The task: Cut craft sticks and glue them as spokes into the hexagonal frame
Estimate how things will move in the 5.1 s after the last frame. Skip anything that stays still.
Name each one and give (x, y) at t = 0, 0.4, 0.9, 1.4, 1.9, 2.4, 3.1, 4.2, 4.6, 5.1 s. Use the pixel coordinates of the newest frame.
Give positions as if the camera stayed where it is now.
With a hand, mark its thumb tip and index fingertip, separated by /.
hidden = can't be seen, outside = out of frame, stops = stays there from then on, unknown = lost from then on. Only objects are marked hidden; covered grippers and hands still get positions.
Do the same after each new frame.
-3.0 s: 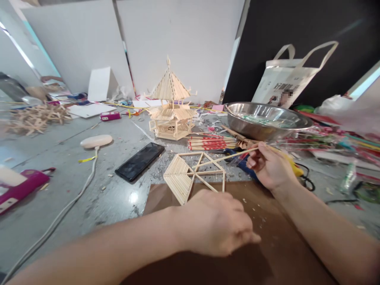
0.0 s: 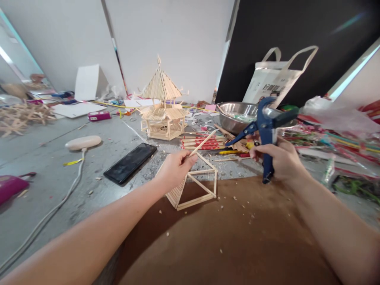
blue pipe cutter: (265, 130) (271, 129) (257, 139) (245, 148) (240, 151) stops
thin wooden craft stick: (199, 146) (201, 148) (207, 153) (200, 164) (190, 193) (188, 198) (190, 201) stops
left hand: (197, 157)/(193, 164) (202, 160)/(199, 165) (207, 165)/(197, 177) (197, 168)/(191, 176) (178, 199)/(175, 204) (178, 203)/(178, 204) (181, 207)/(186, 204) (177, 208)/(181, 209) stops
right hand: (256, 147)/(256, 144) (270, 153)/(268, 152) (264, 148)/(248, 143) (244, 152)/(233, 144) (242, 157)/(230, 149) (245, 156)/(231, 147) (244, 157)/(230, 147) (241, 158)/(230, 147) (241, 158)/(230, 147) (242, 158)/(226, 147)

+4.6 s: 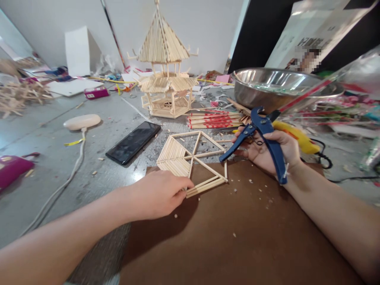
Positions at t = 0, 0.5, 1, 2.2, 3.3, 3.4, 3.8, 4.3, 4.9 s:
blue pipe cutter: (262, 130) (263, 129) (264, 129) (292, 114) (240, 135) (238, 136) (234, 142) stops
thin wooden craft stick: (199, 185) (200, 185) (201, 186) (199, 179) (232, 107) (239, 111) (245, 117) (248, 117) (250, 117)
left hand: (185, 191)/(190, 190) (187, 190)/(193, 190) (187, 190)/(194, 190) (181, 184)/(193, 183) (222, 121)/(215, 130) (224, 127)/(218, 134) (225, 136)/(218, 143) (230, 135)/(219, 142) (230, 137)/(220, 143)
right hand: (267, 136)/(252, 122) (267, 136)/(246, 123) (266, 136)/(244, 125) (289, 123)/(271, 109) (243, 149)/(238, 125) (241, 152)/(234, 127) (242, 158)/(229, 133) (242, 159)/(230, 134) (241, 159)/(230, 136)

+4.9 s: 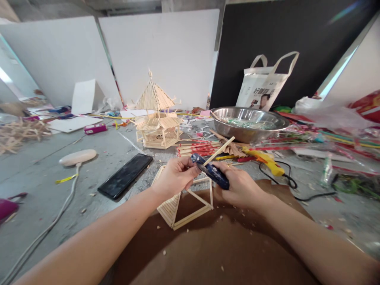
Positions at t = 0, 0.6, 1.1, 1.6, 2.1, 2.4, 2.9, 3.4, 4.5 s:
thin wooden craft stick: (216, 154) (216, 153) (218, 154) (221, 159) (220, 157) (221, 157) (222, 163) (221, 158) (221, 158)
left hand: (204, 169)/(198, 173) (203, 166)/(205, 174) (206, 171)/(210, 174) (206, 174)/(206, 184) (205, 172)/(207, 178) (208, 172)/(200, 185) (206, 179)/(200, 193) (205, 173)/(206, 180) (206, 174)/(206, 181)

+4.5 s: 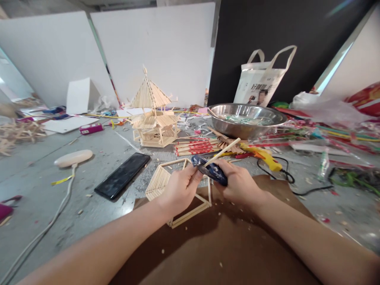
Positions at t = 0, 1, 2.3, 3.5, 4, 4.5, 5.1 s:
blue pipe cutter: (212, 170) (212, 170) (213, 170) (213, 169) (220, 157) (222, 162) (224, 161)
thin wooden craft stick: (218, 155) (218, 155) (220, 156) (217, 154) (212, 152) (211, 157) (209, 172)
left hand: (203, 172)/(204, 178) (202, 170)/(204, 175) (205, 171)/(199, 185) (204, 171)/(198, 183) (201, 167)/(199, 181) (201, 167)/(204, 176) (203, 175)/(201, 185)
right hand: (217, 180)/(210, 165) (216, 180)/(210, 165) (216, 181)/(209, 165) (217, 179)/(207, 160) (219, 166)/(222, 149) (221, 165)/(228, 154) (211, 175)/(206, 168)

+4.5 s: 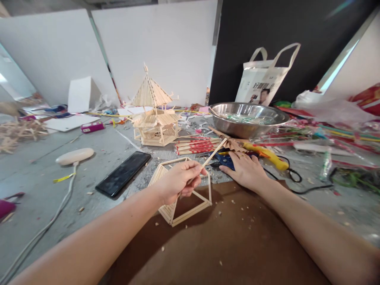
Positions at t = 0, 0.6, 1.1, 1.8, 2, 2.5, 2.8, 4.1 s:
thin wooden craft stick: (211, 156) (209, 171) (207, 175) (208, 175) (209, 178) (210, 179) (214, 166) (202, 162)
left hand: (202, 166)/(204, 175) (204, 174)/(202, 184) (201, 178)/(198, 189) (202, 178)/(198, 189) (204, 182)/(197, 192) (206, 181)/(197, 191) (194, 165)/(193, 167) (197, 169)/(197, 173)
right hand: (222, 164)/(229, 153) (211, 174)/(207, 167) (210, 179)/(214, 177) (211, 178)/(216, 179) (213, 182)/(215, 181) (215, 181)/(215, 183) (219, 168)/(213, 168) (223, 161)/(224, 156)

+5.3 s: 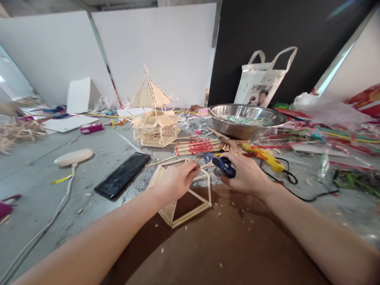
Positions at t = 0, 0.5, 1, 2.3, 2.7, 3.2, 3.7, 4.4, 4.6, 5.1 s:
right hand: (223, 174)/(219, 160) (221, 177)/(218, 164) (221, 178)/(220, 168) (222, 178)/(220, 168) (221, 178)/(219, 167) (223, 178)/(221, 170) stops

